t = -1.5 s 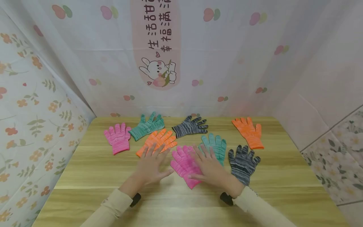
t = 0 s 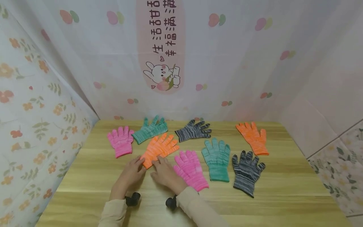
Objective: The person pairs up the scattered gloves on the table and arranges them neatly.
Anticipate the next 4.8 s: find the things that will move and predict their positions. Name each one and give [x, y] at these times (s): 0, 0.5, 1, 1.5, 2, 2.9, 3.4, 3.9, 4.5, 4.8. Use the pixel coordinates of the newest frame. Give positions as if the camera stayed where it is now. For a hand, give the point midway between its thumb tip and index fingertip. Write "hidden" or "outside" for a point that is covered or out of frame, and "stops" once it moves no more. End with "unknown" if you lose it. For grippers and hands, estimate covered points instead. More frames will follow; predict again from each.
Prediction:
orange knit glove: [159, 149] [155, 153] [148, 165] [141, 170] stops
left hand: [146, 165] [143, 175] [137, 188] [131, 193] [131, 189] stops
right hand: [153, 167] [152, 172] [148, 187] [144, 192] [144, 190] [145, 188] [184, 158] [256, 146] [269, 152] [268, 154]

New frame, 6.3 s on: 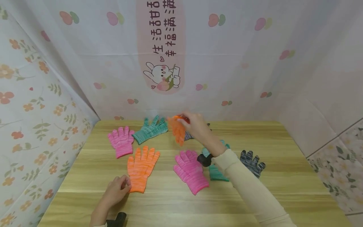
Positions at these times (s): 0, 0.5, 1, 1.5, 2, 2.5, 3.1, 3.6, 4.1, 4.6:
orange knit glove: [178, 129] [147, 137] [135, 157] [141, 163] [140, 165] stops
left hand: [131, 187] [131, 187] [131, 187] [131, 188] [130, 189] [130, 189] [131, 186] [129, 183] [143, 175] [142, 175]
right hand: [179, 119] [149, 129] [138, 158] [140, 182] [137, 187] [138, 187] [141, 189] [149, 171] [147, 169] [145, 170]

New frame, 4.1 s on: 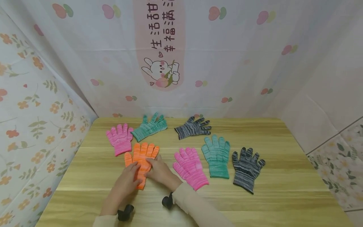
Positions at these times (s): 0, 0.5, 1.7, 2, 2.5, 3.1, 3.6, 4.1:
pink knit glove: [191, 168] [191, 168] [191, 168] [190, 166] [190, 167] [174, 168] stops
left hand: [142, 174] [141, 173] [182, 177] [191, 185] [187, 186] [168, 182] [168, 175] [168, 175]
right hand: [147, 167] [145, 168] [198, 167] [202, 177] [199, 180] [180, 180] stops

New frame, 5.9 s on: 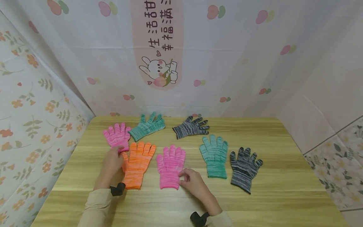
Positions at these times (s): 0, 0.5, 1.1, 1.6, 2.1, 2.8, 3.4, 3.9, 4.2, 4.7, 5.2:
pink knit glove: [118, 138] [115, 138] [112, 139] [106, 146] [105, 149] [131, 130] [172, 137] [175, 153] [173, 159] [171, 166] [170, 166]
left hand: [123, 152] [117, 154] [111, 155] [101, 153] [105, 146] [123, 120] [168, 123] [174, 145] [171, 167] [170, 185] [161, 183]

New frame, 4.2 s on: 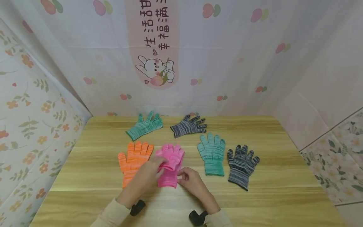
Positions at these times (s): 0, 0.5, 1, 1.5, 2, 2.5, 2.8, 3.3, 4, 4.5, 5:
pink knit glove: [170, 158] [168, 165] [168, 165] [168, 165] [167, 165] [167, 165] [168, 163] [169, 163] [169, 167] [168, 165] [167, 165]
left hand: [168, 166] [168, 183] [159, 181] [161, 186] [162, 186] [161, 177] [169, 172] [170, 168] [169, 170] [167, 170] [163, 175]
right hand: [179, 179] [179, 179] [180, 175] [176, 178] [178, 176] [177, 173] [172, 167] [171, 160] [171, 152] [174, 164] [173, 173]

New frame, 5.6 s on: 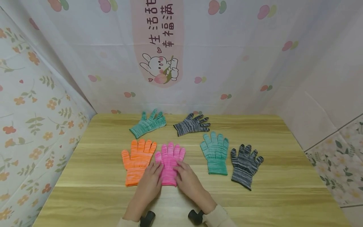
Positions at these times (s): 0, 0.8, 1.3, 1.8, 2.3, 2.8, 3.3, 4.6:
teal knit glove: [216, 153] [216, 153] [216, 153] [216, 153] [215, 153] [205, 159] [202, 164] [203, 163]
left hand: [164, 172] [163, 170] [163, 170] [175, 169] [179, 168] [199, 181] [199, 181] [201, 177]
right hand: [176, 172] [174, 173] [175, 174] [202, 162] [215, 167] [208, 176] [206, 175] [213, 177]

